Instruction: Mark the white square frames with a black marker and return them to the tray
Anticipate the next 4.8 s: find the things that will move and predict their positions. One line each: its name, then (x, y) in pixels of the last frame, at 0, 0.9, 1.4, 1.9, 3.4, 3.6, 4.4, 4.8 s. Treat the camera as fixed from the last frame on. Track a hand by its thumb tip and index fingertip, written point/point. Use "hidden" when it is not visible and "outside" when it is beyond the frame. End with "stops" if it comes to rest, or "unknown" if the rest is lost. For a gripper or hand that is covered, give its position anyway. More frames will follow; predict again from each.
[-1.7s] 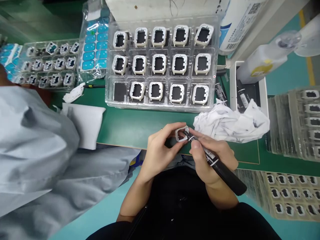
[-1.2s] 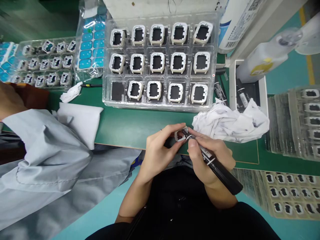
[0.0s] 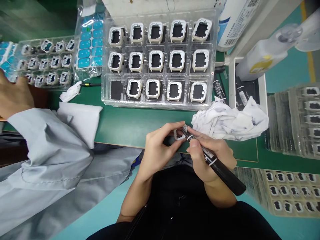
black marker: (217, 165) (220, 165) (225, 175) (220, 169) hidden (221, 172) (215, 169) (212, 168)
white square frame: (181, 133) (180, 133) (177, 135) (135, 108) (114, 90) stops
white square frame: (134, 89) (134, 89) (134, 89) (134, 89) (164, 122) (177, 130) (182, 135) (182, 134)
left hand: (185, 138)/(185, 124) (188, 140)/(183, 124) (185, 146)/(181, 128) (144, 120)/(133, 91) (175, 136)/(159, 113) (189, 143)/(175, 124) (187, 140)/(183, 129) (186, 140)/(184, 129)
right hand: (188, 138)/(192, 142) (190, 140)/(193, 148) (202, 147)/(200, 147) (196, 146)/(201, 148) unknown

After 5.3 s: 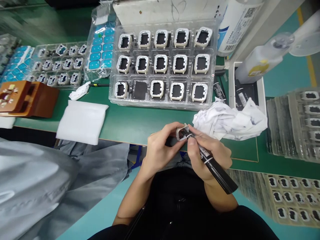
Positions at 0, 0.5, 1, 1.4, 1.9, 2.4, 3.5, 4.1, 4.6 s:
black marker: (211, 163) (222, 161) (219, 160) (221, 162) (220, 162) (218, 160) (220, 168) (223, 173) (216, 160)
white square frame: (183, 133) (182, 134) (182, 134) (182, 135) (182, 134) (183, 134) hidden (138, 90) (138, 90)
white square frame: (157, 89) (157, 89) (157, 89) (157, 89) (157, 89) (157, 89) (157, 89) (163, 112) (181, 130)
left hand: (188, 138)/(184, 126) (192, 145)/(184, 126) (193, 145)/(184, 126) (193, 145)/(183, 128) (190, 143)/(183, 126) (193, 144)/(183, 126) (161, 95)/(152, 81) (177, 122)/(163, 97) (188, 138)/(183, 124)
right hand: (189, 138)/(189, 140) (194, 139)/(197, 142) (191, 139)/(193, 141) (192, 141)/(196, 142) (192, 141)/(197, 141) (191, 139)/(196, 140) (196, 144)/(204, 146) (201, 148)/(204, 151) (190, 137)/(195, 141)

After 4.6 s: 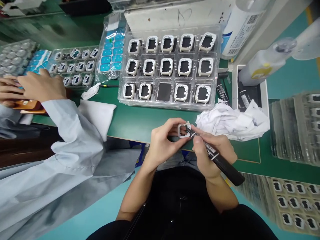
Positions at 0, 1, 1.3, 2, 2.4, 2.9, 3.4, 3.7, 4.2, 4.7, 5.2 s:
black marker: (218, 158) (212, 160) (216, 158) (222, 157) (220, 157) (218, 156) (218, 154) (221, 156) (225, 162) (220, 162) (221, 165)
white square frame: (184, 130) (186, 132) (185, 133) (185, 132) (185, 131) (185, 132) (185, 132) (185, 132) (181, 128) (163, 92) (163, 92)
left hand: (190, 138)/(186, 124) (189, 136)/(187, 126) (189, 137)/(186, 126) (194, 142)/(185, 125) (191, 138)/(187, 126) (191, 137)/(188, 126) (190, 138)/(187, 126) (192, 140)/(187, 125) (190, 136)/(180, 120) (170, 95)/(167, 78) (183, 99)/(184, 88)
right hand: (193, 136)/(198, 140) (191, 136)/(193, 138) (192, 136)/(194, 137) (195, 137)/(195, 145) (193, 136)/(197, 140) (192, 136)/(195, 138) (194, 134)/(197, 139) (194, 136)/(198, 141) (202, 139)/(203, 144) (197, 138)/(203, 141) (199, 140)/(204, 144)

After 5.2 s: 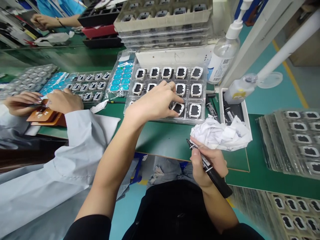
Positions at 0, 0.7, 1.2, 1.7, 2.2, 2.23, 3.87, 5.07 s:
black marker: (210, 170) (217, 172) (209, 166) (207, 164) (204, 166) (205, 166) hidden (212, 176)
white square frame: (178, 109) (179, 141) (181, 143) (182, 143) (182, 143) (182, 143) (180, 142) hidden
left hand: (179, 114)/(180, 105) (186, 148)/(182, 131) (185, 147)/(186, 136) (184, 147)/(186, 137) (185, 147)/(186, 137) (184, 147)/(186, 137) (187, 151)/(185, 135) (191, 114)/(194, 107)
right hand: (192, 149)/(196, 152) (200, 153)/(204, 155) (188, 147)/(192, 148) (188, 145)/(190, 147) stops

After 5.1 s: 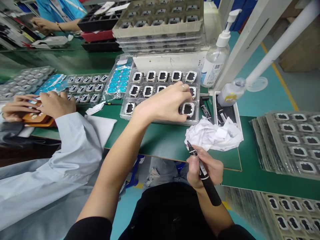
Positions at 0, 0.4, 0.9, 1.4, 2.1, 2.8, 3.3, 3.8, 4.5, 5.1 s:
black marker: (204, 175) (205, 175) (204, 163) (200, 162) (197, 164) (203, 165) (200, 165) (199, 164) (203, 163) (208, 168)
white square frame: (188, 109) (164, 133) (176, 141) (176, 142) (176, 143) (176, 143) (176, 143) (176, 144) (175, 144) (173, 140)
left hand: (186, 116)/(188, 108) (173, 147)/(170, 125) (181, 148)/(180, 135) (180, 147)/(179, 137) (180, 147)/(179, 137) (183, 153)/(179, 136) (181, 149)/(179, 136) (181, 149)/(179, 137) (180, 149)/(179, 137) (182, 148)/(176, 131)
right hand: (191, 156)/(199, 155) (191, 159)/(199, 156) (183, 146)/(188, 148) (182, 145)/(185, 148) (180, 146)/(181, 146) (183, 148)/(187, 150) (182, 147)/(184, 148) (181, 145)/(183, 147) (184, 145)/(187, 150) (193, 150)/(194, 154)

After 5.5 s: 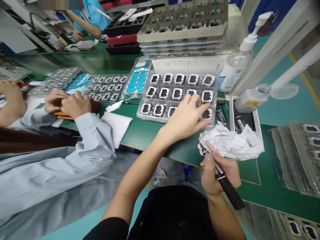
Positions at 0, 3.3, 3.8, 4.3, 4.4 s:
black marker: (222, 177) (217, 174) (212, 172) stops
white square frame: (151, 92) (187, 145) (187, 146) stops
left hand: (209, 119)/(210, 106) (192, 153)/(191, 138) (190, 152)/(191, 140) stops
right hand: (204, 154)/(208, 157) (196, 152)/(199, 158) (193, 151)/(196, 153) stops

